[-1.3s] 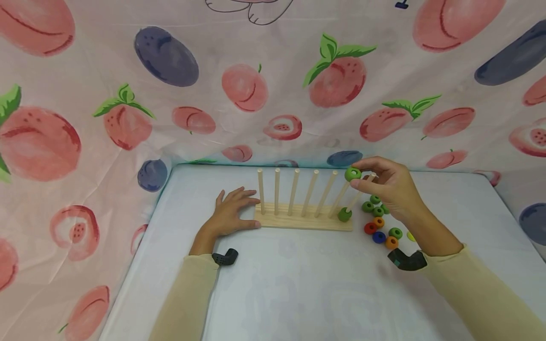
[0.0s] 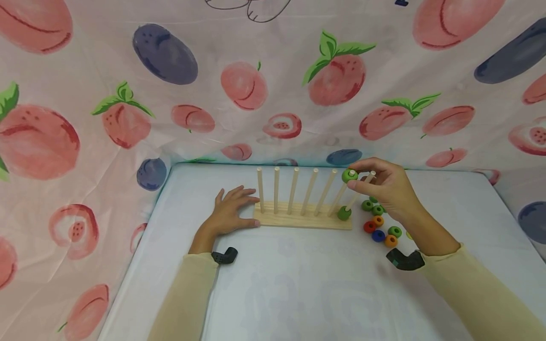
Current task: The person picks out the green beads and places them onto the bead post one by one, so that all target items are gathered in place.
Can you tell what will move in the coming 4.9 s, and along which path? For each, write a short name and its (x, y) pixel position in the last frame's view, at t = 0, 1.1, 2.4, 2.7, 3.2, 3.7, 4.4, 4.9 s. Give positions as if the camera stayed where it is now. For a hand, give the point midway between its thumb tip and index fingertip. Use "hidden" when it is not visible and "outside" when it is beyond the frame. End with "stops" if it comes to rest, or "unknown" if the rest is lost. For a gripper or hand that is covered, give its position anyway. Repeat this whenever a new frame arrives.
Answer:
green wooden bead: (350, 176) (329, 214) stops
right hand: (349, 177) (350, 177) (368, 172) (380, 171) (396, 174) (399, 183) (386, 204) (385, 206)

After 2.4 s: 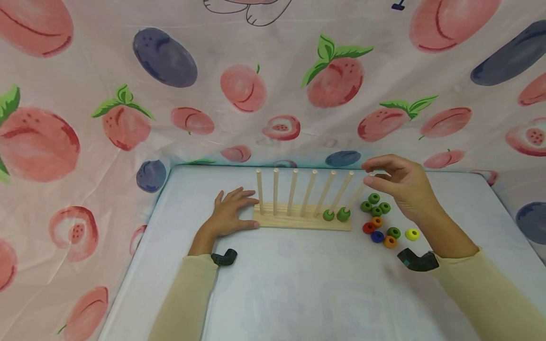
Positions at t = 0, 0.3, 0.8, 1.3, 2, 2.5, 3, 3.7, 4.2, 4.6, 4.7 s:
green wooden bead: (385, 207) (385, 207) (385, 207) (385, 207) (385, 207) (384, 207) (385, 207) (386, 201) (387, 197) (387, 194) (387, 192)
right hand: (366, 173) (378, 172) (394, 175) (397, 184) (385, 205) (384, 207) (384, 208) (385, 201) (385, 196) stops

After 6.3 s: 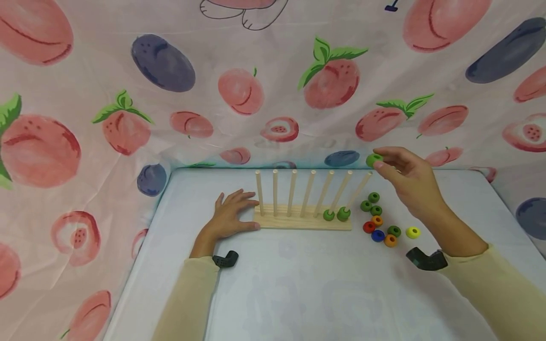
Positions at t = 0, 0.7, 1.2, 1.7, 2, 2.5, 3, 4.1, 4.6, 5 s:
green wooden bead: (374, 160) (362, 162) (356, 165) (353, 167) (352, 170) (349, 173) (348, 174) (330, 211) stops
right hand: (375, 159) (363, 162) (357, 166) (355, 168) (353, 170) (351, 174) (350, 175) (349, 176) (350, 175) (358, 172)

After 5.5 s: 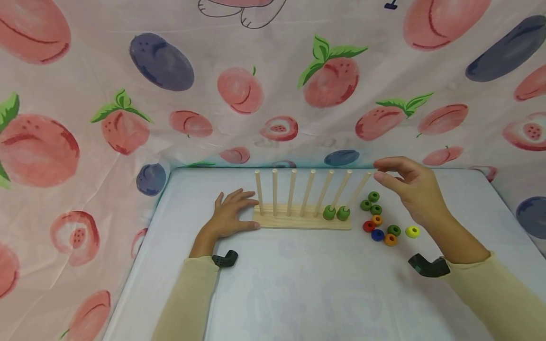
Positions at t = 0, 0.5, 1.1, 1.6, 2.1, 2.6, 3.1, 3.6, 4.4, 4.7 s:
green wooden bead: (394, 230) (394, 230) (394, 230) (394, 230) (393, 229) (394, 229) (394, 225) (396, 213) (392, 193) (388, 187)
right hand: (376, 170) (387, 174) (392, 202) (394, 219) (393, 228) (393, 230) (394, 225) (395, 214) (389, 193) (387, 187)

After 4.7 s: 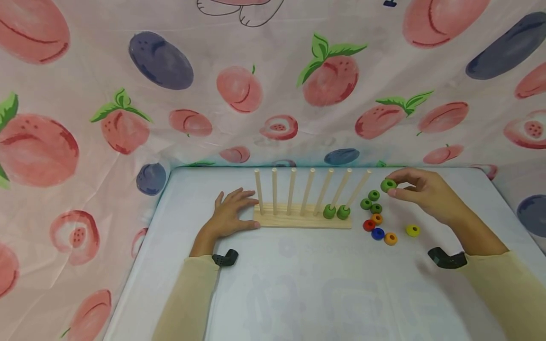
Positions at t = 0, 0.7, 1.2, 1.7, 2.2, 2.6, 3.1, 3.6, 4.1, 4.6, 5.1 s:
green wooden bead: (388, 186) (386, 168) (376, 166) (372, 167) (369, 172) (367, 174) (367, 174) (367, 175) (347, 206) stops
right hand: (387, 186) (386, 168) (377, 165) (373, 169) (371, 173) (369, 175) (368, 176) (368, 176) (369, 177) (378, 173) (384, 176)

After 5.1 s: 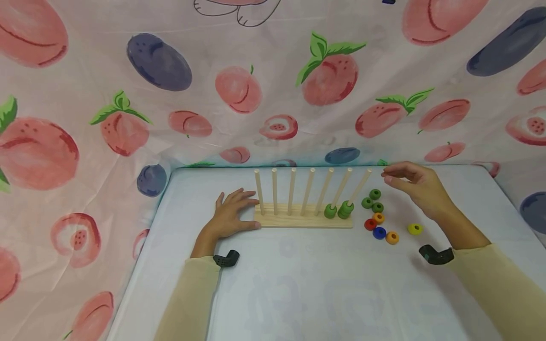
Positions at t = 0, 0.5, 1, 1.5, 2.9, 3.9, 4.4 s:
green wooden bead: (378, 207) (378, 207) (378, 207) (377, 206) (379, 203) (379, 178) (383, 166)
right hand: (385, 175) (382, 190) (380, 200) (378, 206) (380, 203) (379, 178) (382, 166)

